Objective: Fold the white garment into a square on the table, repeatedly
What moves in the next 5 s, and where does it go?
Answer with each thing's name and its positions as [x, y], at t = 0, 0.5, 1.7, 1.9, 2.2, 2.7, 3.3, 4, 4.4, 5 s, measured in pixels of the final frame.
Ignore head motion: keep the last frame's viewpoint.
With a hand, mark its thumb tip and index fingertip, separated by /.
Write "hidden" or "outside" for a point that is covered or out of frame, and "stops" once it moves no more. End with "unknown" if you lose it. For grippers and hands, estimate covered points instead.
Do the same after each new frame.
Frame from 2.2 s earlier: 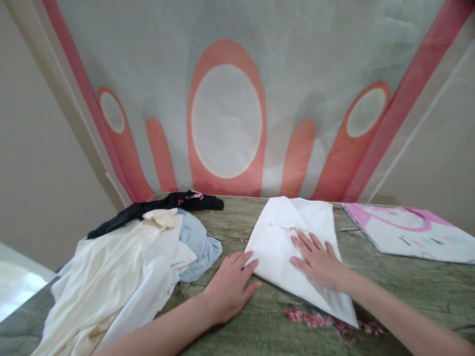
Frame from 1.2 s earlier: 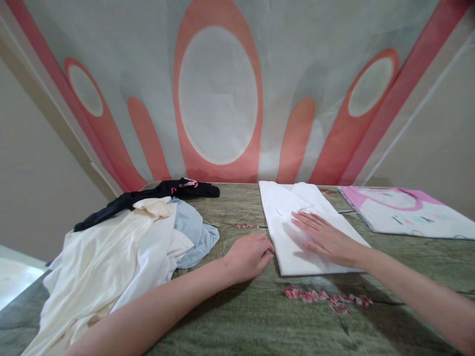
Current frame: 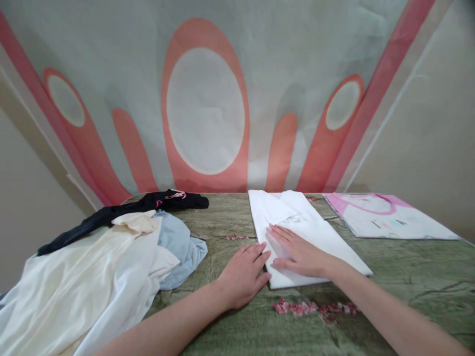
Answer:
folded white garment: [295, 229] [293, 230] [289, 245] [288, 244] [287, 245] [288, 248] [285, 243] [298, 240] [312, 241] [316, 241]
left hand: [271, 276]/[273, 255] [274, 282]/[275, 256] [281, 250]/[281, 235] [284, 238]/[280, 220] [278, 230]/[278, 218] [245, 192]/[250, 191] [248, 193]/[251, 192] [243, 202]/[244, 197] [239, 211]/[243, 209] [239, 218]/[242, 216]

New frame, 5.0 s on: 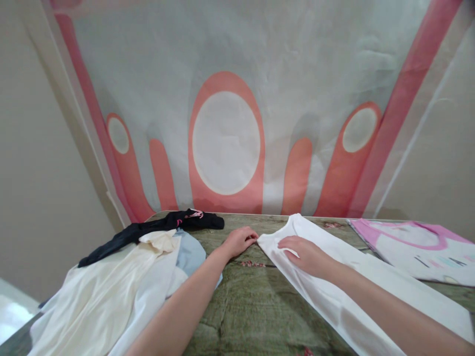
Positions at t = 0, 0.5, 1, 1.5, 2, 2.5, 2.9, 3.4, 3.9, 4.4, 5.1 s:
folded white garment: [345, 277] [348, 277] [347, 278] [345, 279] [346, 279] [346, 278] [347, 280] [347, 277] [344, 276] [337, 288] [336, 287]
left hand: [256, 241]/[259, 240] [257, 242]/[261, 242] [257, 240]/[259, 241] [256, 238]/[257, 239] [258, 241]/[257, 241] [260, 240]/[256, 239] [260, 243]/[256, 243] [259, 243]/[256, 243] [259, 240]/[258, 235] [255, 232]/[255, 231] [270, 231]/[275, 226]
right hand: [288, 253]/[278, 251] [274, 245]/[268, 240] [275, 246]/[268, 244] [275, 245]/[269, 242] [275, 244]/[268, 243] [275, 245]/[268, 242] [275, 245]/[269, 242] [299, 230]/[295, 226] unknown

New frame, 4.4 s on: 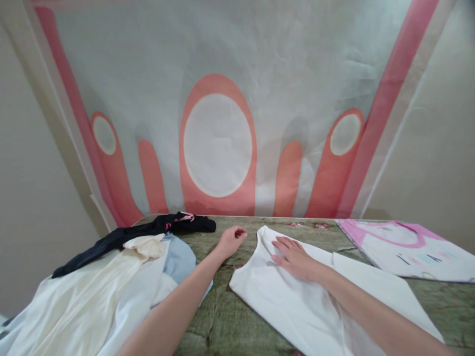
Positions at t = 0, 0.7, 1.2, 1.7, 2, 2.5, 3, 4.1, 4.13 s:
folded white garment: [327, 290] [326, 288] [326, 291] [326, 292] [326, 292] [327, 293] [322, 291] [301, 279] [300, 279]
left hand: [246, 235]/[246, 234] [261, 234]/[267, 229] [262, 230]/[265, 229] [261, 229]/[266, 228] [260, 228]/[264, 226] [259, 228]/[261, 221] [277, 248]/[273, 236] [260, 247]/[261, 228] [260, 245]/[260, 226]
right hand: [275, 256]/[273, 243] [270, 239]/[270, 241] [269, 244]/[266, 241] [268, 245]/[264, 241] [268, 244]/[264, 241] [273, 235]/[268, 237] [326, 255]/[318, 250] [327, 296]/[323, 274] [327, 297]/[323, 276]

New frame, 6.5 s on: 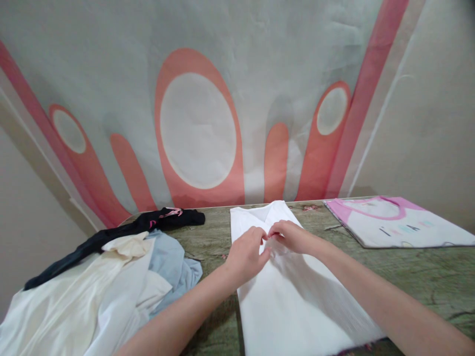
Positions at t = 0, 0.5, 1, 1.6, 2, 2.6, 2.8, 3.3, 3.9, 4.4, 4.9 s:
folded white garment: [279, 262] [279, 263] [278, 264] [277, 261] [275, 252] stops
left hand: [270, 250]/[268, 245] [259, 246]/[261, 244] [259, 240]/[263, 239] [262, 247]/[266, 234] [258, 236]/[264, 226] [270, 251]/[271, 233] [270, 252]/[271, 233] [271, 251]/[272, 233] [271, 251]/[276, 243] [279, 257]/[286, 254] [280, 258]/[284, 254]
right hand: [276, 237]/[270, 241] [276, 237]/[271, 237] [271, 254]/[270, 258] [281, 237]/[276, 242] [280, 238]/[277, 239] [273, 238]/[271, 241] [275, 238]/[273, 242] [275, 237]/[276, 241] [285, 234]/[283, 238] [293, 240]/[293, 244] [292, 243]/[288, 249]

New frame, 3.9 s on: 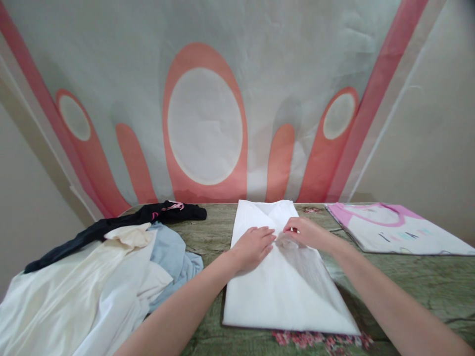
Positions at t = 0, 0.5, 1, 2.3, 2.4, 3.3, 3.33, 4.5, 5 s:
left hand: [273, 248]/[278, 241] [281, 254]/[287, 252] [283, 255]/[286, 251] [283, 255]/[281, 249] [280, 252]/[280, 250] [279, 246]/[280, 249] [279, 247]/[280, 249] [281, 247]/[287, 247] [281, 242]/[278, 243]
right hand: [287, 232]/[285, 236] [295, 239]/[295, 243] [295, 242]/[290, 247] [290, 236]/[287, 238] [288, 236]/[287, 238] [290, 235]/[288, 237] [290, 234]/[288, 236] [287, 236]/[287, 237] [288, 238]/[287, 239]

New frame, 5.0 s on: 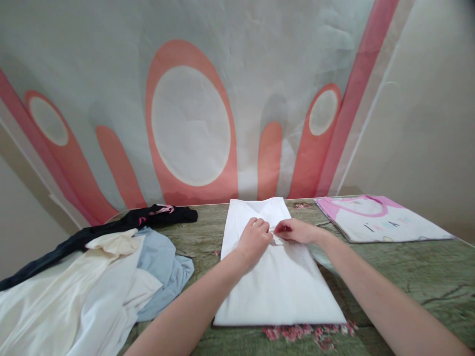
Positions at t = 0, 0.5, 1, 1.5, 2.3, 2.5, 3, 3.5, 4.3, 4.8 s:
left hand: [271, 241]/[268, 241] [271, 245]/[275, 244] [270, 246]/[270, 246] [271, 242]/[270, 241] [270, 241]/[268, 242] [272, 244]/[271, 244] [267, 248]/[270, 250] [255, 240]/[265, 236] [247, 244]/[249, 242] [246, 245]/[248, 243]
right hand: [278, 236]/[277, 237] [282, 241]/[277, 238] [278, 239]/[276, 238] [279, 234]/[277, 236] [285, 235]/[279, 236] [284, 239]/[278, 239] [285, 241]/[277, 242] [279, 236]/[274, 238] [268, 234]/[262, 236] [270, 237]/[265, 240]

